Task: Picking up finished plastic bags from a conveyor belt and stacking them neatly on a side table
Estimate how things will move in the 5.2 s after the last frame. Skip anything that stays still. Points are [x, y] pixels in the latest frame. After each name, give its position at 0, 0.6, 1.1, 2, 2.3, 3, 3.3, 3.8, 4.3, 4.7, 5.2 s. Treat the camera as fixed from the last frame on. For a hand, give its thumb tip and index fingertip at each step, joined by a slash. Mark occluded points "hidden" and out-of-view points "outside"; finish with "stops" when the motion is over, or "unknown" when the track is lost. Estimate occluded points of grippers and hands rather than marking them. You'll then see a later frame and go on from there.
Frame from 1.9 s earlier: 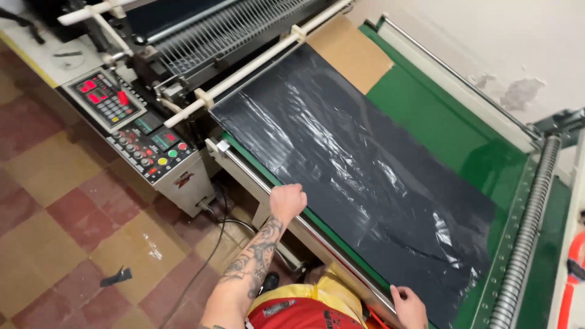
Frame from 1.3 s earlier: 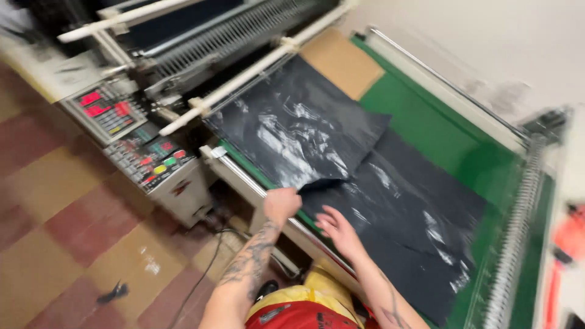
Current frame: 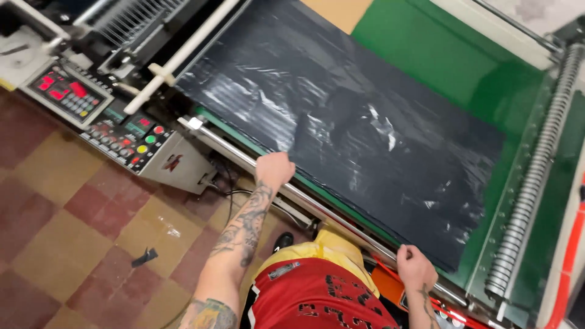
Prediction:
black plastic bag: hidden [312, 123] [328, 146] [328, 146] hidden hidden hidden hidden hidden hidden hidden
black plastic bag: hidden hidden hidden [244, 71] [315, 102] [338, 133] [338, 133] [338, 133] hidden hidden hidden
black plastic bag: hidden hidden hidden hidden hidden hidden hidden [270, 85] [327, 105] [354, 124] [354, 124]
left hand: [291, 162]/[283, 170] [284, 160]/[282, 162] [282, 159]/[279, 166] [280, 158]/[277, 164] [283, 156]/[276, 163] [288, 159]/[280, 144] [290, 158]/[281, 166] [279, 163]/[278, 171] [282, 157]/[278, 172] [285, 157]/[280, 166] [281, 154]/[275, 168]
right hand: [406, 247]/[401, 256] [354, 169]/[354, 156] [388, 241]/[383, 251] [341, 219]/[339, 222] [352, 183]/[351, 170] [393, 241]/[388, 261] [393, 243]/[390, 261] [353, 221]/[347, 217] [408, 197]/[408, 203] [372, 230]/[377, 252] [367, 227]/[365, 245]

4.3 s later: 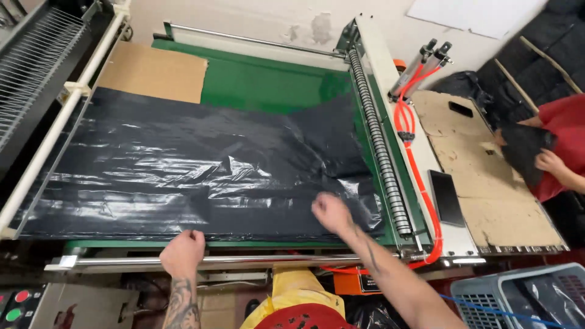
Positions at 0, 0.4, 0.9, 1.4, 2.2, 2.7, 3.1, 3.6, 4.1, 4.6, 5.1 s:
black plastic bag: [206, 169] [233, 173] [233, 173] [233, 173] hidden hidden hidden hidden hidden hidden hidden
black plastic bag: hidden hidden hidden [189, 164] [236, 179] [236, 179] hidden hidden hidden hidden hidden
black plastic bag: hidden hidden hidden hidden hidden [90, 164] [211, 172] [231, 183] [231, 183] [231, 183] hidden
black plastic bag: hidden hidden hidden hidden hidden hidden hidden hidden hidden [115, 177] [202, 168]
left hand: [192, 233]/[195, 249] [195, 231]/[196, 242] [190, 231]/[189, 248] [190, 232]/[179, 226] [190, 233]/[190, 242] [186, 232]/[183, 229] [188, 236]/[184, 232] [189, 233]/[187, 236] [186, 231]/[186, 238] stops
right hand: [314, 204]/[318, 209] [305, 248]/[319, 263] [299, 248]/[306, 264] [255, 210]/[251, 197] [330, 254]/[336, 266] [284, 253]/[286, 255] [259, 199]/[256, 190] [326, 249]/[332, 265] [321, 247]/[328, 264] [244, 252]/[238, 244] [331, 198]/[340, 184]

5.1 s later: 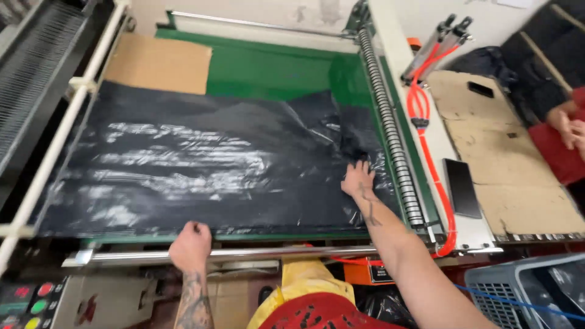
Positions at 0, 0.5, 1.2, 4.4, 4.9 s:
black plastic bag: [210, 160] [228, 164] [289, 189] hidden hidden
left hand: [199, 227]/[198, 228] [218, 232]/[209, 236] [194, 232]/[190, 232] [198, 229]/[200, 232] [196, 226]/[197, 231]
right hand: [342, 182]/[350, 168] [352, 202]/[363, 196] [256, 249]/[252, 235] unknown

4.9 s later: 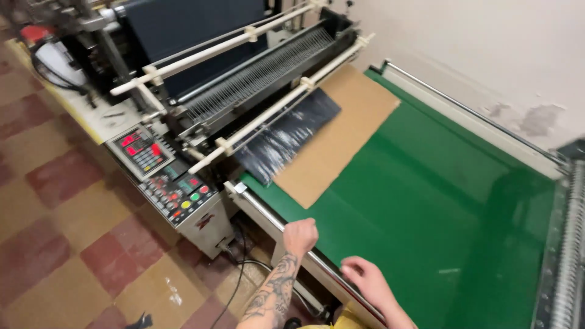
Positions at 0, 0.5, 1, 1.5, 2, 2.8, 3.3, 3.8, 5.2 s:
black plastic bag: [288, 135] [370, 199] [374, 208] [374, 208] [374, 208] [374, 208] hidden hidden hidden
black plastic bag: hidden hidden hidden hidden hidden [322, 168] [369, 202] [376, 214] hidden
left hand: [312, 226]/[310, 231] [309, 229]/[305, 234] [311, 234]/[309, 238] [317, 231]/[311, 242] [315, 233]/[309, 241] [313, 232]/[307, 236] [312, 233]/[306, 242] [325, 238]/[313, 232] [324, 234]/[309, 245]
right hand: [343, 270]/[341, 265] [422, 237]/[428, 236] outside outside outside [351, 245]/[349, 235] outside outside outside

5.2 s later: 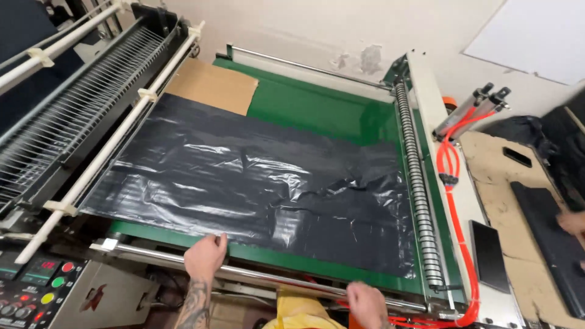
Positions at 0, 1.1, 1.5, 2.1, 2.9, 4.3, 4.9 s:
black plastic bag: hidden [222, 182] [268, 194] [267, 188] hidden hidden hidden
black plastic bag: hidden hidden hidden hidden [238, 183] [303, 204] hidden
black plastic bag: hidden hidden hidden hidden hidden [169, 172] [267, 193]
left hand: [224, 234]/[217, 252] [219, 236]/[214, 253] [216, 237]/[214, 253] [214, 233]/[215, 249] [215, 240]/[212, 248] [209, 238]/[206, 248] [211, 238]/[209, 253]
right hand: [348, 283]/[350, 285] [289, 250]/[286, 241] [366, 253]/[364, 259] [346, 271]/[355, 283] [302, 204]/[305, 200] [241, 263]/[240, 249] [372, 268]/[378, 267]

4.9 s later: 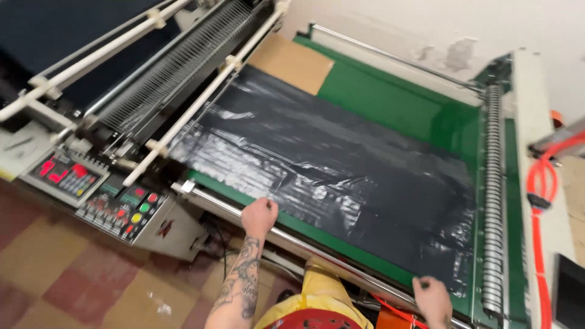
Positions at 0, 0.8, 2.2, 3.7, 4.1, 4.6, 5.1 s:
black plastic bag: hidden hidden hidden hidden hidden [280, 146] [341, 171]
left hand: [271, 202]/[267, 215] [266, 204]/[265, 212] [269, 209]/[267, 215] [278, 208]/[269, 211] [274, 205]/[268, 215] [271, 180]/[266, 177] [442, 265]/[438, 255]
right hand: [419, 275]/[425, 276] [311, 266]/[318, 247] [390, 260]/[395, 263] [411, 298]/[411, 305] [413, 289]/[413, 304] [411, 290]/[410, 303] [406, 295]/[413, 308]

